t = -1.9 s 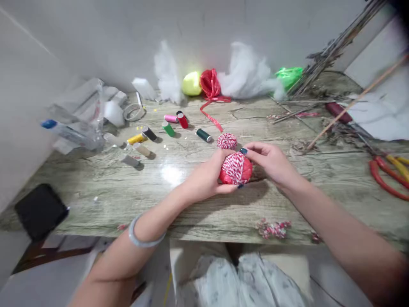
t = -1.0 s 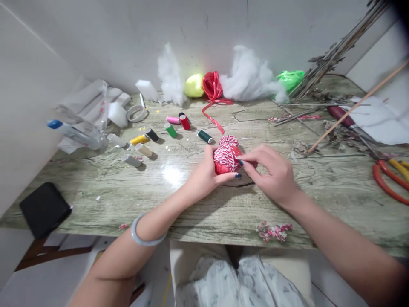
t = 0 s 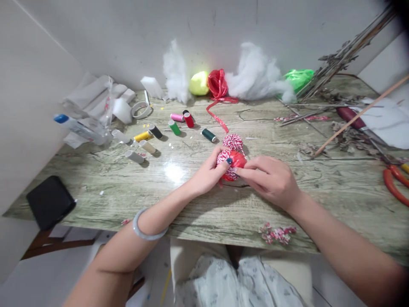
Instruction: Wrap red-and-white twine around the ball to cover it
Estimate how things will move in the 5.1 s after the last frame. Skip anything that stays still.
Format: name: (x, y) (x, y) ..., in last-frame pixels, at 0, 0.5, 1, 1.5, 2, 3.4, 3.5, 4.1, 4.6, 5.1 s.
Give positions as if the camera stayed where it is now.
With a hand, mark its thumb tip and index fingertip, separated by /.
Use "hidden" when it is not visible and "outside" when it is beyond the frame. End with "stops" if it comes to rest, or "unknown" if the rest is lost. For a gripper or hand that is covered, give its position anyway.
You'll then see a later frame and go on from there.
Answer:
red ball partly wrapped in twine: (231, 165) (231, 167) (231, 163) (233, 160) (228, 155) (225, 155) (224, 156) (226, 157) (223, 155) (212, 148)
left hand: (231, 161)/(233, 156) (227, 156)/(232, 154) (231, 162)/(237, 151) (226, 149)/(235, 150) (219, 143)/(231, 151) (225, 148)/(226, 143) (231, 161)/(227, 143) (235, 166)/(230, 144) (218, 144)/(231, 151) (205, 137)/(226, 145)
right hand: (245, 174)/(234, 175) (238, 182)/(229, 184) (242, 178)/(233, 179) (246, 171)/(239, 171) (246, 168)/(242, 169) (243, 169)/(241, 173) (242, 170)/(241, 173) (242, 170)/(240, 173) (242, 168)/(240, 172) (240, 165)/(241, 167)

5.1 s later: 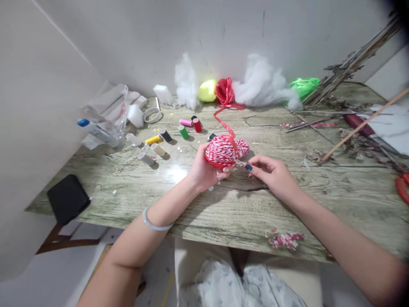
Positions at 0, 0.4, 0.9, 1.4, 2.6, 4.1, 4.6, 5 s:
red ball partly wrapped in twine: (221, 152) (222, 153) (227, 156) (226, 155) (232, 159) (246, 177) (245, 173) (241, 170)
left hand: (215, 141)/(234, 149) (219, 144)/(231, 151) (222, 146)/(235, 153) (220, 146)/(233, 151) (226, 148)/(237, 157) (250, 195)/(251, 164) (248, 191)/(249, 157) (247, 186)/(242, 153)
right hand: (247, 168)/(248, 170) (254, 160)/(255, 163) (253, 161)/(253, 162) (255, 162)/(251, 161) (244, 175)/(241, 172) (252, 160)/(251, 163) (257, 160)/(254, 162) (256, 164)/(252, 164)

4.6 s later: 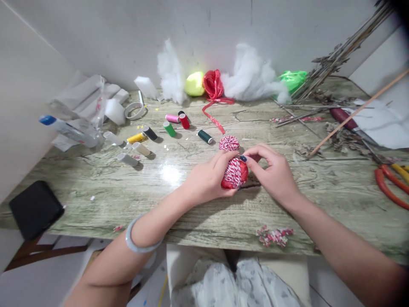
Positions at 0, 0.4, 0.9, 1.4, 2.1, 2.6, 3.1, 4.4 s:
red ball partly wrapped in twine: (234, 172) (230, 168) (230, 168) (227, 162) (221, 153) (221, 152) (219, 150) (229, 172)
left hand: (238, 191)/(239, 155) (237, 185)/(231, 151) (239, 185)/(232, 153) (240, 180)/(223, 148) (223, 152)/(215, 144) (224, 154)/(215, 141) (222, 152)/(211, 139) (237, 185)/(233, 161)
right hand: (246, 158)/(243, 160) (245, 163)/(240, 163) (245, 166)/(241, 166) (242, 168)/(240, 168) (242, 165)/(238, 165) (246, 162)/(243, 164) (243, 164)/(238, 166) (246, 158)/(245, 161)

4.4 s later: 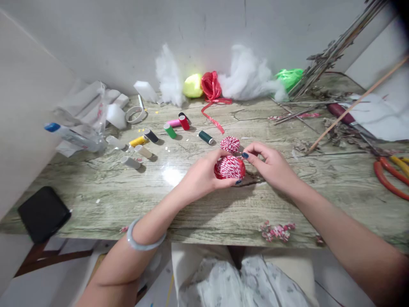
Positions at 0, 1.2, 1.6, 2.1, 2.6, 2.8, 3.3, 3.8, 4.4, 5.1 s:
red ball partly wrapped in twine: (230, 170) (228, 159) (231, 172) (225, 156) (228, 160) (232, 171) (226, 160) (224, 154) (223, 155) (233, 172)
left hand: (238, 182)/(233, 159) (224, 161)/(223, 151) (237, 185)/(231, 162) (233, 168)/(223, 144) (219, 159)/(231, 143) (233, 181)/(240, 153) (233, 172)/(230, 148) (226, 153)/(222, 144) (228, 157)/(224, 143) (237, 191)/(239, 162)
right hand: (246, 155)/(245, 159) (238, 169)/(237, 171) (245, 157)/(245, 160) (242, 168)/(235, 172) (236, 169)/(237, 173) (239, 164)/(237, 168) (245, 160)/(243, 163) (239, 171)/(234, 175) (236, 173)/(231, 177) (244, 158)/(241, 162)

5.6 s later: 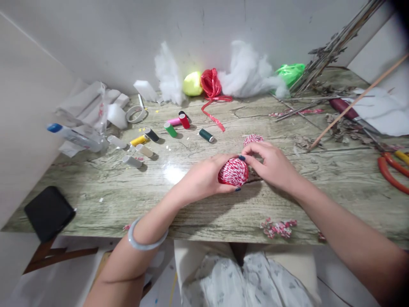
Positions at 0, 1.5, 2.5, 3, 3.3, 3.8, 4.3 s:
red ball partly wrapped in twine: (233, 172) (221, 150) (143, 120) (102, 122) (199, 135) (217, 146) (224, 152)
small ball of red-and-white twine: (253, 141) (253, 141) (246, 127) (256, 118) stops
left hand: (236, 189)/(241, 158) (226, 151)/(222, 153) (130, 113)/(146, 116) (80, 117)/(106, 115) (203, 136)/(199, 132) (223, 150)/(216, 138) (223, 146)/(222, 156)
right hand: (245, 156)/(245, 160) (240, 169)/(234, 173) (288, 126)/(283, 125) (311, 114)/(304, 111) (307, 125)/(310, 94) (229, 169)/(226, 159) (231, 166)/(234, 170)

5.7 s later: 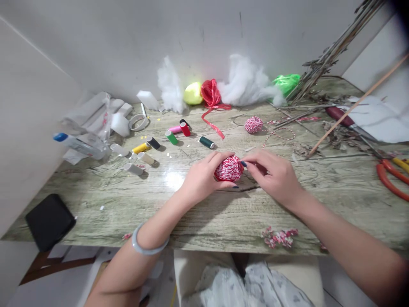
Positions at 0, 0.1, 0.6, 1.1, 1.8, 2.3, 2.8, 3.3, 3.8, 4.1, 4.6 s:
red ball partly wrapped in twine: (228, 169) (227, 168) (224, 161) (213, 153) (212, 153) (206, 151) (226, 171) (234, 179) (232, 174) (229, 171) (223, 161)
left hand: (237, 187)/(234, 155) (237, 186)/(233, 154) (234, 175)/(225, 146) (216, 152)/(208, 140) (208, 147)/(214, 142) (208, 151)/(205, 137) (227, 173)/(227, 161) (240, 197)/(236, 171) (243, 194)/(242, 160) (241, 188)/(237, 155) (232, 167)/(221, 146)
right hand: (248, 164)/(241, 166) (247, 166)/(240, 167) (245, 172)/(237, 171) (238, 177)/(233, 178) (240, 179)/(233, 181) (245, 177)/(238, 180) (240, 177)/(236, 181) (241, 165)/(240, 166) (246, 165)/(241, 168) (246, 167)/(241, 168) (244, 173)/(237, 172)

